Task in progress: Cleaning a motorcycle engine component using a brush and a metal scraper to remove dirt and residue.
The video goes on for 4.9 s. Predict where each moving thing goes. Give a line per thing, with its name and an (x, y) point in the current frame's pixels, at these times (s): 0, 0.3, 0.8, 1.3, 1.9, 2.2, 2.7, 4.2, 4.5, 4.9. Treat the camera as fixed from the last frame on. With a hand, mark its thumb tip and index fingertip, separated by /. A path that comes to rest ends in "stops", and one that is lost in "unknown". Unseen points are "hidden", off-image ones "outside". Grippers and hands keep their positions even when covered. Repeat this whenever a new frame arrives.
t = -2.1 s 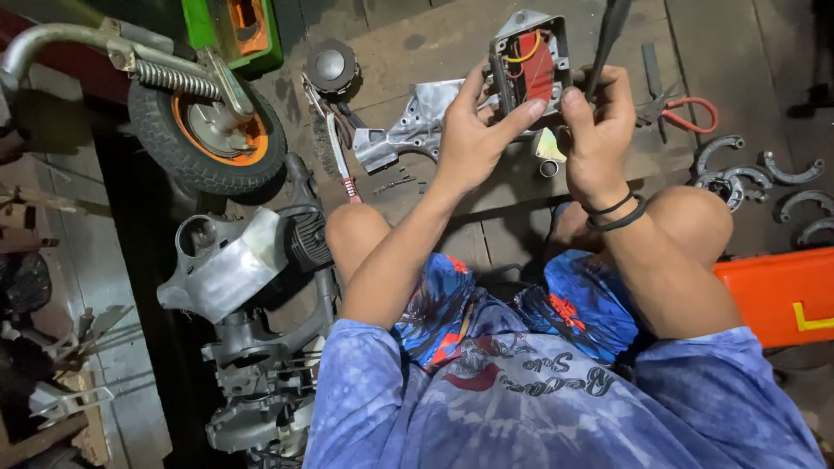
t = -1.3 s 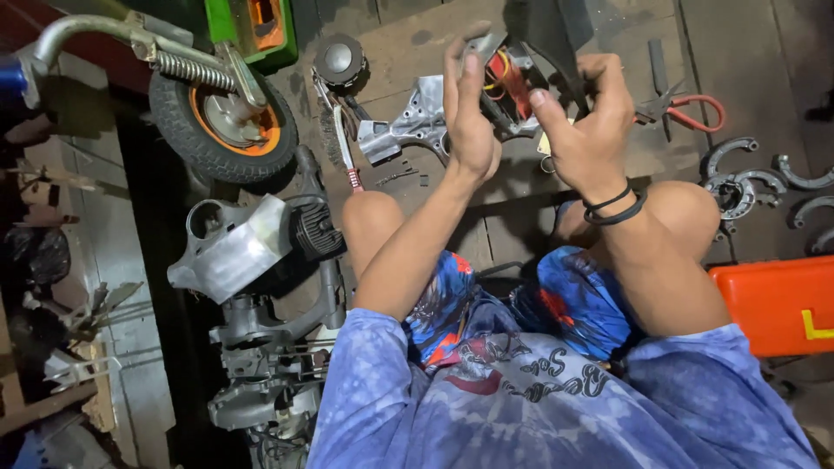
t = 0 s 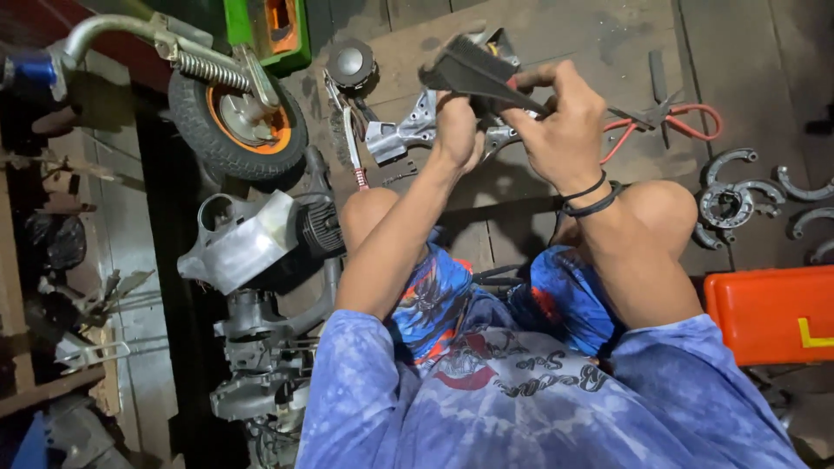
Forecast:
grey metal housing with red module and wires: (493, 65) (495, 69) (473, 98) (448, 86) (430, 74) (418, 68) (416, 64) (422, 75) (428, 71) (434, 68)
black brush: (485, 78) (559, 37) (514, 57) (511, 108) (491, 101) (479, 81) (477, 92) (466, 88) (477, 70) (509, 47)
left hand: (477, 83)/(492, 72) (469, 37)/(470, 53) (433, 67)/(468, 45) (418, 51)/(444, 41) (421, 55)/(422, 35) (403, 57)/(406, 35) (395, 52)/(405, 23) (409, 50)/(406, 44) (409, 48)/(422, 38) (461, 74)/(439, 39)
right hand: (511, 107)/(523, 86) (541, 89)/(558, 77) (496, 112)/(520, 85) (551, 113)/(546, 100) (527, 112)/(528, 103) (519, 95)/(518, 87) (512, 112)/(511, 106) (503, 111)/(498, 100) (512, 96)/(505, 82) (540, 76)/(537, 66)

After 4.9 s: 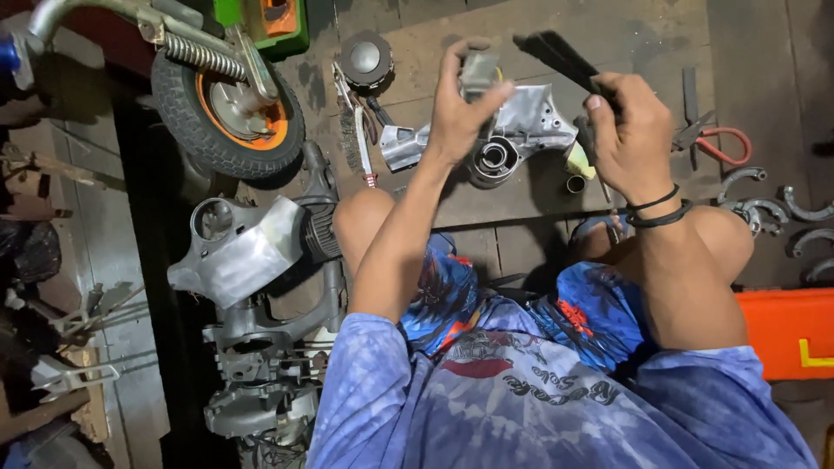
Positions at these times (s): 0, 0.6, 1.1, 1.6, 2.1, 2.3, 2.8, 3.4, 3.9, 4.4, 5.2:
grey metal housing with red module and wires: (480, 78) (483, 84) (485, 82) (501, 101) (502, 99) (498, 98) (499, 102) (497, 104) (482, 91) (466, 84) (474, 77)
black brush: (567, 61) (545, 101) (561, 78) (552, 92) (575, 68) (574, 66) (562, 77) (563, 68) (592, 37) (534, 85) (543, 84)
left hand: (512, 89)/(486, 45) (507, 110)/(481, 46) (500, 108)/(485, 43) (513, 124)/(511, 59) (511, 119)/(504, 55) (507, 117)/(499, 54) (512, 122)/(497, 47) (505, 122)/(498, 56) (476, 74)/(474, 53) (443, 67)/(448, 48) (438, 46)/(437, 32)
right hand: (599, 97)/(595, 85) (585, 109)/(567, 100) (609, 87)/(602, 79) (604, 97)/(579, 87) (621, 76)/(604, 68) (642, 93)/(608, 59) (601, 104)/(585, 81) (628, 85)/(598, 60) (605, 83)/(596, 87) (558, 121)/(550, 105) (605, 96)/(577, 79)

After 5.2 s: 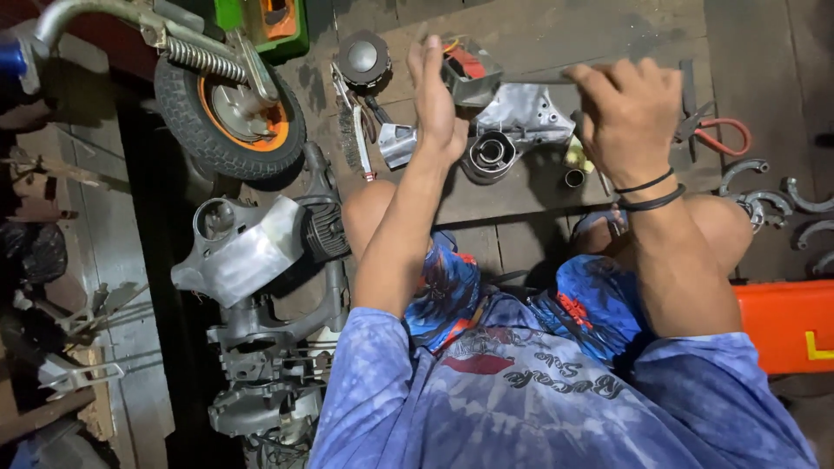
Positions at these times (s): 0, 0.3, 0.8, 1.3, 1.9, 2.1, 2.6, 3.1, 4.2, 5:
grey metal housing with red module and wires: (468, 73) (467, 76) (466, 75) (473, 79) (491, 92) (486, 91) (473, 70) (469, 66) (471, 62) (488, 64)
black brush: (537, 78) (536, 83) (531, 83) (506, 91) (530, 102) (556, 55) (525, 101) (521, 86) (526, 85) (539, 71)
left hand: (431, 43)/(431, 30) (426, 45)/(440, 58) (424, 45)/(440, 53) (435, 48)/(447, 63) (474, 59)/(486, 41) (478, 62)/(478, 37) (476, 59)/(457, 22) (470, 60)/(448, 23) (483, 71)/(459, 24) (486, 68)/(479, 27)
right hand: (598, 88)/(570, 72) (582, 93)/(566, 76) (583, 100)/(553, 81) (570, 110)/(542, 82) (570, 106)/(559, 98) (607, 74)/(583, 56) (558, 125)/(551, 107) (559, 114)/(551, 94) (560, 114)/(551, 91) (564, 108)/(559, 89)

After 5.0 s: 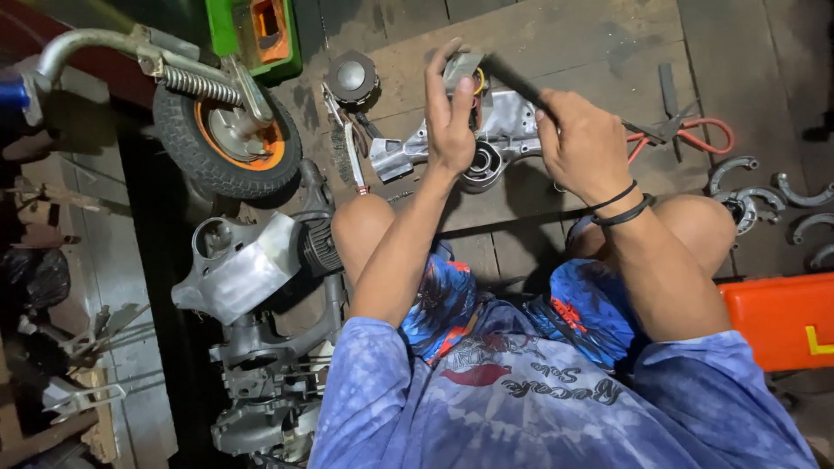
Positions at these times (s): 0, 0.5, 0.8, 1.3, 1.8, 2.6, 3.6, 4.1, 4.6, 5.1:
grey metal housing with red module and wires: (467, 78) (462, 85) (455, 85) (454, 80) (449, 82) (461, 88) (462, 87) (502, 97) (522, 131) (525, 136)
black brush: (517, 82) (516, 91) (507, 104) (497, 115) (497, 118) (517, 88) (507, 106) (555, 54) (546, 63) (540, 68)
left hand: (464, 82)/(457, 44) (454, 77)/(450, 43) (444, 73)/(441, 42) (433, 72)/(437, 42) (422, 73)/(426, 42) (439, 74)/(446, 44) (433, 71)/(447, 46) (476, 69)/(457, 37) (526, 141)/(521, 129) (517, 154)/(519, 126)
right hand: (544, 116)/(538, 98) (545, 121)/(536, 104) (539, 130)/(536, 124) (532, 138)/(534, 145) (534, 137)/(530, 138) (546, 116)/(536, 98) (536, 129)/(537, 135) (526, 105)/(532, 114) (535, 113)/(548, 127) (534, 115)/(557, 132)

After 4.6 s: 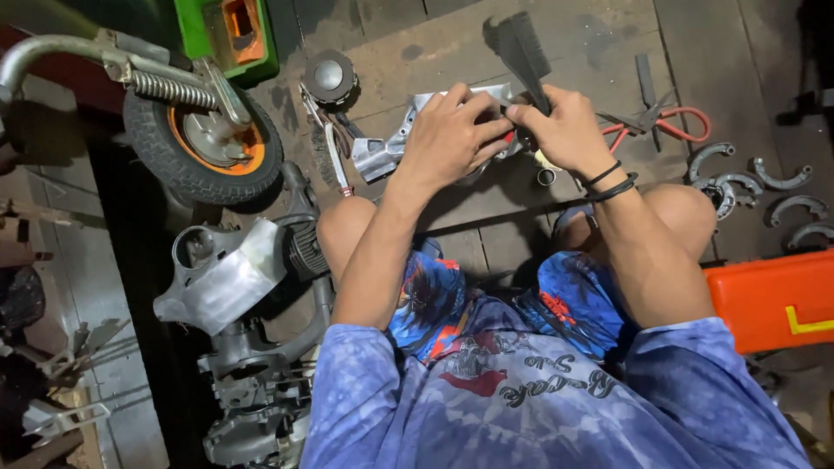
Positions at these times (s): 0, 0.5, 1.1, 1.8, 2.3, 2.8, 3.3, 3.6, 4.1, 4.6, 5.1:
grey metal housing with red module and wires: (503, 128) (506, 133) (512, 124) (523, 95) (520, 75) (524, 78) (520, 67) (504, 87) (487, 111) (498, 111) (491, 111)
black brush: (524, 59) (518, 64) (531, 54) (556, 53) (563, 31) (580, 30) (588, 26) (557, 33) (523, 53) (554, 40) (562, 38)
left hand: (507, 138)/(502, 127) (499, 151)/(499, 123) (498, 139)/(509, 117) (536, 141)/(523, 110) (511, 106)/(515, 94) (466, 112)/(488, 85) (498, 109)/(487, 76) (463, 83)/(461, 75) (452, 74)/(461, 79) (494, 82)/(494, 74) (453, 90)/(461, 78)
right hand: (515, 109)/(528, 123) (514, 111)/(537, 128) (525, 101)/(552, 120) (541, 90)/(547, 90) (536, 76)/(572, 96) (560, 66)/(573, 74) (565, 62)/(574, 79) (546, 77)/(562, 90) (519, 99)/(525, 109) (522, 98)/(539, 93) (539, 101)/(561, 107)

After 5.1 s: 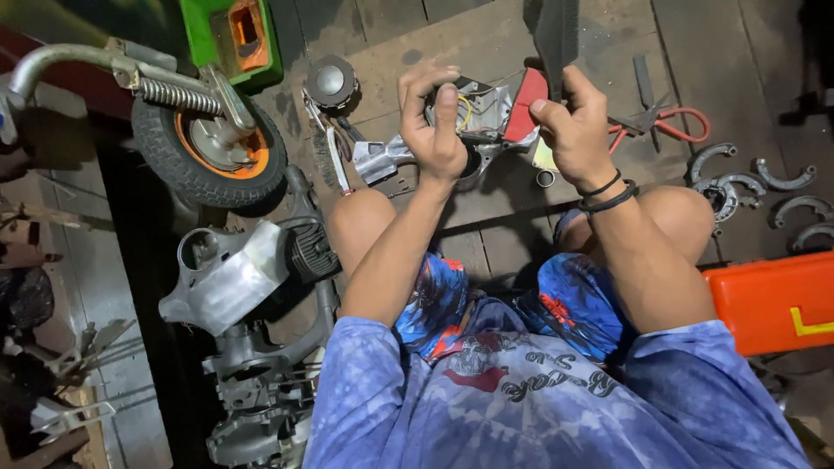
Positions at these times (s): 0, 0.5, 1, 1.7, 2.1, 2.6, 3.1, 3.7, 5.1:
grey metal housing with red module and wires: (486, 111) (478, 113) (467, 118) (459, 124) (460, 121) (466, 113) (481, 84) (476, 84) (493, 101)
black brush: (556, 39) (556, 76) (541, 152) (527, 168) (529, 155) (542, 127) (594, 66) (593, 49) (581, 45)
left hand: (448, 90)/(455, 79) (439, 94)/(455, 81) (433, 102)/(443, 76) (416, 100)/(427, 85) (420, 95)/(429, 83) (428, 82)/(444, 69) (495, 106)/(457, 45) (487, 108)/(449, 44) (504, 98)/(496, 76)
right hand: (535, 102)/(557, 107) (532, 112)/(534, 85) (528, 125)/(540, 116) (504, 142)/(518, 120) (512, 129)/(515, 117) (504, 126)/(513, 109) (531, 103)/(563, 67) (545, 93)/(541, 112) (545, 86)/(528, 84)

